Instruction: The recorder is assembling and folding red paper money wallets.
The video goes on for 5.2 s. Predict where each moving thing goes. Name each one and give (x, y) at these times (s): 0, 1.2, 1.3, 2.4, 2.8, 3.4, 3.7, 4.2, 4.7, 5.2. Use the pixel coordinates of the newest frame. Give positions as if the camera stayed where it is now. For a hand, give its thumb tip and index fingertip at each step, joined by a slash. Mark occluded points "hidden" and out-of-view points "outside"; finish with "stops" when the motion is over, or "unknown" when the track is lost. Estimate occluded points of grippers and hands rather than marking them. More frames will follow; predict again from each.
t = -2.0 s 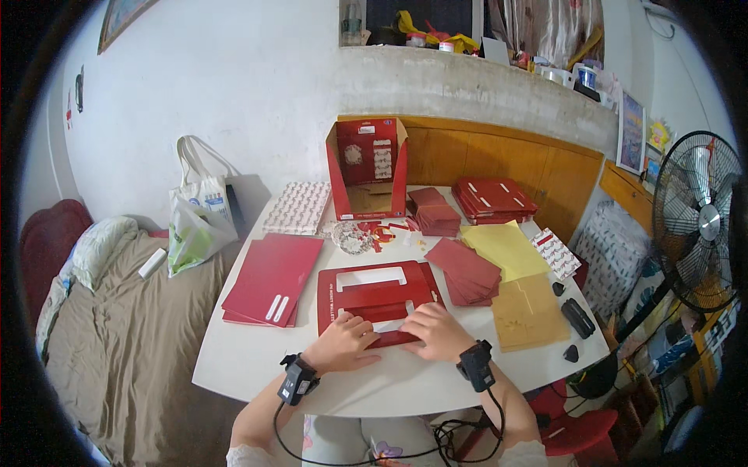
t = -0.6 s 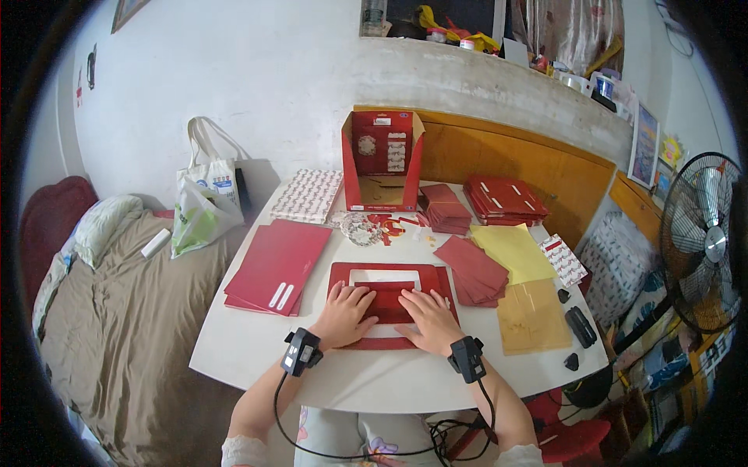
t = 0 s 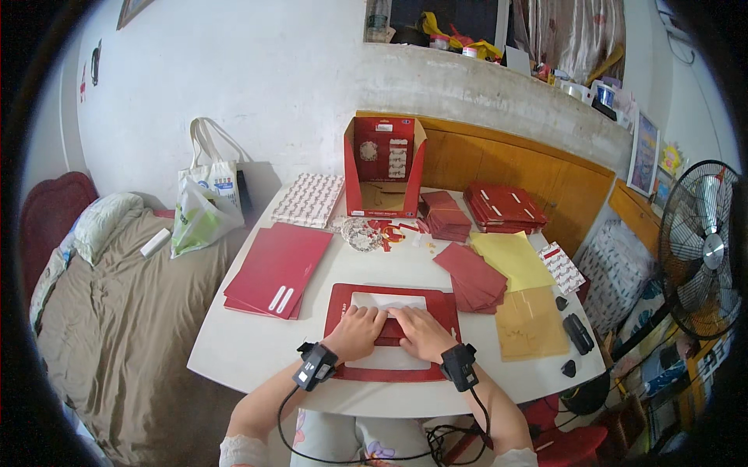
left hand: (368, 334)/(380, 315) (383, 334)/(384, 308) (383, 334)/(386, 311) (374, 332)/(370, 331) (378, 318)/(371, 314) (382, 339)/(380, 331) (366, 326)/(369, 320) (359, 328)/(359, 324) (355, 326)/(352, 321) (352, 300)/(337, 292)
right hand: (403, 339)/(391, 309) (394, 331)/(394, 313) (396, 329)/(396, 314) (408, 332)/(396, 324) (399, 334)/(398, 326) (400, 330)/(404, 334) (408, 323)/(410, 325) (410, 323)/(410, 324) (416, 320)/(416, 319) (412, 327)/(413, 312)

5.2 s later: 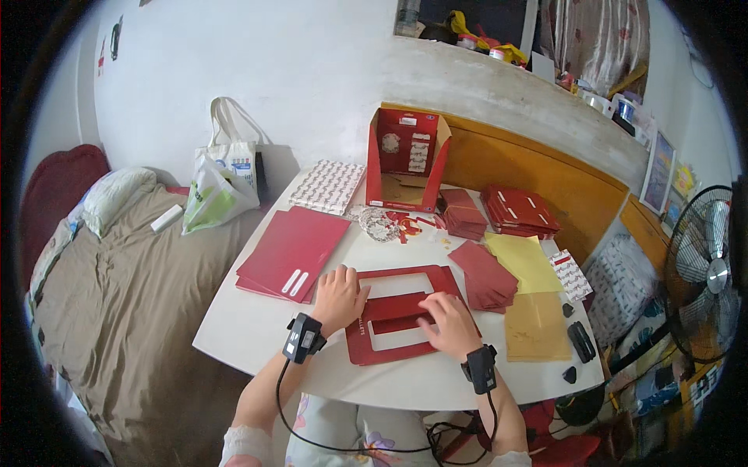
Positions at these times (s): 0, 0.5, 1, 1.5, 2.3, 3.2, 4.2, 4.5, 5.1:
red cardboard wallet sleeve with two windows: (401, 313) (408, 300) (416, 284) (413, 277) (425, 261) (420, 269) (413, 285) stops
left hand: (366, 289)/(351, 280) (350, 266)/(338, 254) (368, 288)/(357, 250) (361, 267)/(332, 227) (373, 266)/(351, 239) (378, 256)/(363, 226) (368, 248)/(345, 223) (364, 245)/(352, 229) (354, 242)/(350, 240)
right hand: (423, 321)/(426, 306) (393, 347)/(397, 330) (475, 319)/(466, 302) (480, 274)/(499, 249) (482, 284)/(503, 275) (477, 282)/(492, 261) (483, 267)/(490, 250) (486, 272)/(493, 252) (493, 275)/(503, 263)

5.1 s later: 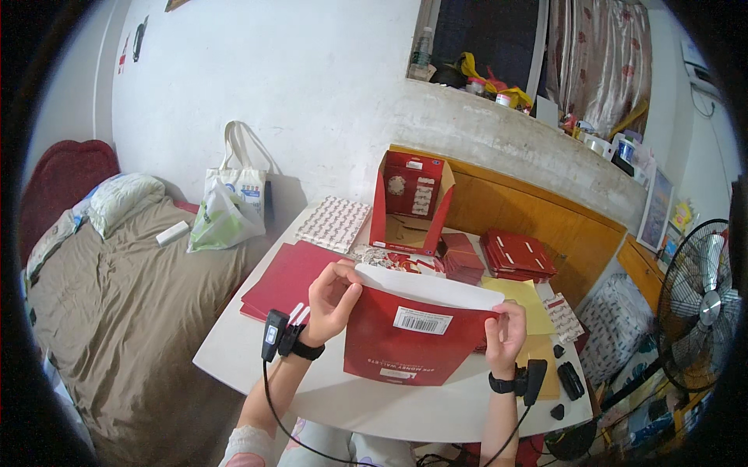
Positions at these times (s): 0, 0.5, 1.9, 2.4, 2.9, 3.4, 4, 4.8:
red cardboard wallet sleeve with two windows: (415, 327) (417, 327) (411, 327) (403, 332) (404, 334) (399, 332) (400, 336) (403, 339)
left hand: (359, 285)/(356, 283) (362, 287)/(356, 279) (377, 340)/(397, 321) (359, 373)/(380, 344) (389, 353)/(385, 333) (396, 326)/(390, 312) (396, 337)/(391, 324) (409, 350)/(410, 320)
right hand: (485, 320)/(496, 308) (485, 318)/(497, 307) (446, 344)/(447, 332) (445, 377)/(430, 352) (428, 341)/(431, 326) (406, 328)/(414, 319) (405, 334)/(411, 326) (414, 338)/(421, 327)

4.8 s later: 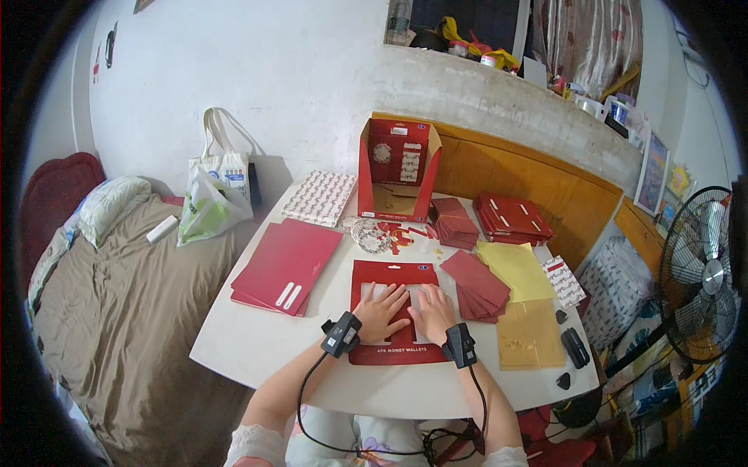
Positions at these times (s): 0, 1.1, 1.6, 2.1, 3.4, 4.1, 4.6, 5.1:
right hand: (409, 310)/(416, 298) (405, 313)/(408, 291) (405, 312)/(409, 290) (406, 313)/(409, 290) (404, 313)/(409, 294) (413, 362)/(415, 335) (411, 352)/(416, 326) (410, 353)/(411, 324)

